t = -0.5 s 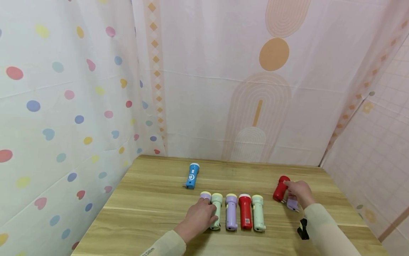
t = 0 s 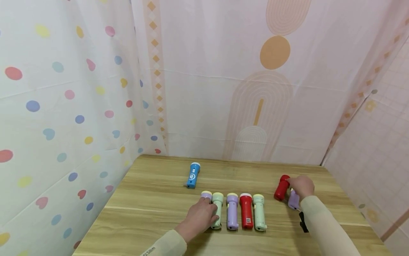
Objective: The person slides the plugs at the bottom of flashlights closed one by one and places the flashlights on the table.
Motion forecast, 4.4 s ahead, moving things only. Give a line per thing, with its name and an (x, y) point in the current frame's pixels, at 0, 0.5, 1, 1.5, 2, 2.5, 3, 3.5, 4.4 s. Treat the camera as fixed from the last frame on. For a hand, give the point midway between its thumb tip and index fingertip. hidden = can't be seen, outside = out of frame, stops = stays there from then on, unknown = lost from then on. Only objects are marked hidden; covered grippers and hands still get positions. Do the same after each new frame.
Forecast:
all-red flashlight: (282, 188) (282, 188) (282, 188) (282, 188) (279, 187) (278, 187) (278, 187) (275, 185) (270, 179)
right hand: (281, 183) (280, 185) (277, 185) (274, 184) (271, 185) (269, 184) (268, 184) (265, 183) (258, 178)

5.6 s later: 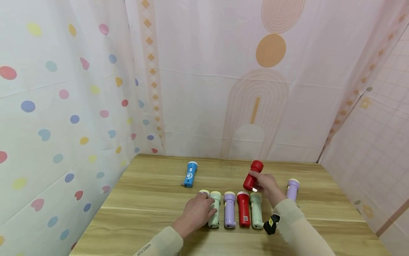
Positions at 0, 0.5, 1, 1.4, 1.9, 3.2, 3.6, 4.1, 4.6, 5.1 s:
all-red flashlight: (253, 176) (245, 179) (238, 182) (234, 184) (230, 186) (225, 188) stops
left hand: (205, 205) (207, 202) (209, 199) (210, 196) (213, 197) stops
right hand: (241, 174) (232, 176) (226, 180) (222, 182) (217, 184) (211, 187) stops

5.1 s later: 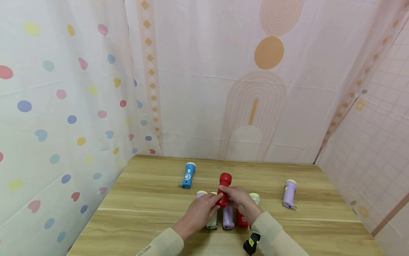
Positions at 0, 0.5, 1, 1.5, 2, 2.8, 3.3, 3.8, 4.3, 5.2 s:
all-red flashlight: (224, 190) (225, 190) (227, 190) (230, 190) (234, 189) (242, 189) (252, 189) (261, 191) (269, 197) (269, 209)
left hand: (212, 199) (213, 199) (211, 199) (207, 206) (205, 212) stops
right hand: (210, 189) (211, 189) (214, 188) (217, 188) (221, 187) (230, 187) (239, 187) (248, 189) (256, 195) (256, 207)

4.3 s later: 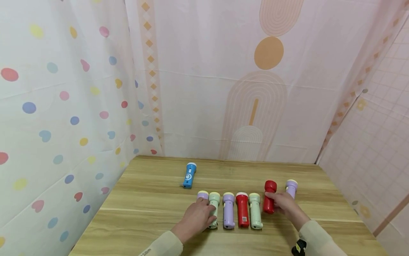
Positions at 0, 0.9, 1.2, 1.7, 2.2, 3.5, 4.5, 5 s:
all-red flashlight: (270, 197) (269, 209) (268, 210) stops
right hand: (256, 195) (257, 207) (255, 208) (254, 208) (254, 208) (267, 191) (281, 185) (286, 187)

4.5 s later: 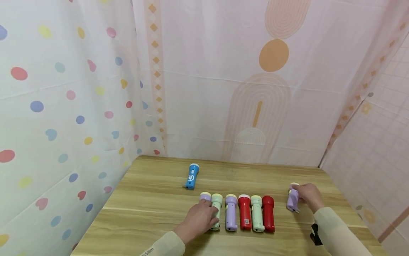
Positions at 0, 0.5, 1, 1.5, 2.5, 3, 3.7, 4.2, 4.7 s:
lavender flashlight with yellow rim: (293, 197) (293, 197) (293, 197) (293, 196) (291, 196) (291, 196) (291, 197) (287, 195) (285, 194)
right hand: (284, 188) (289, 190) (288, 191) (285, 193) (282, 192) (282, 192) (282, 192) (278, 191) (276, 190)

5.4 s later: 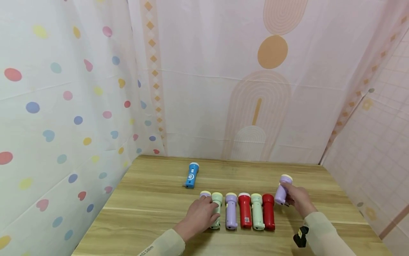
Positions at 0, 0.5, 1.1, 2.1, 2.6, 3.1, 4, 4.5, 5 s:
lavender flashlight with yellow rim: (283, 190) (277, 188) (268, 189) (254, 194) (248, 196) (241, 197) (232, 198) stops
left hand: (209, 210) (210, 210) (211, 208) (213, 206) (215, 206) (217, 205) stops
right hand: (273, 185) (267, 184) (258, 185) (244, 189) (238, 190) (231, 192) (221, 193) stops

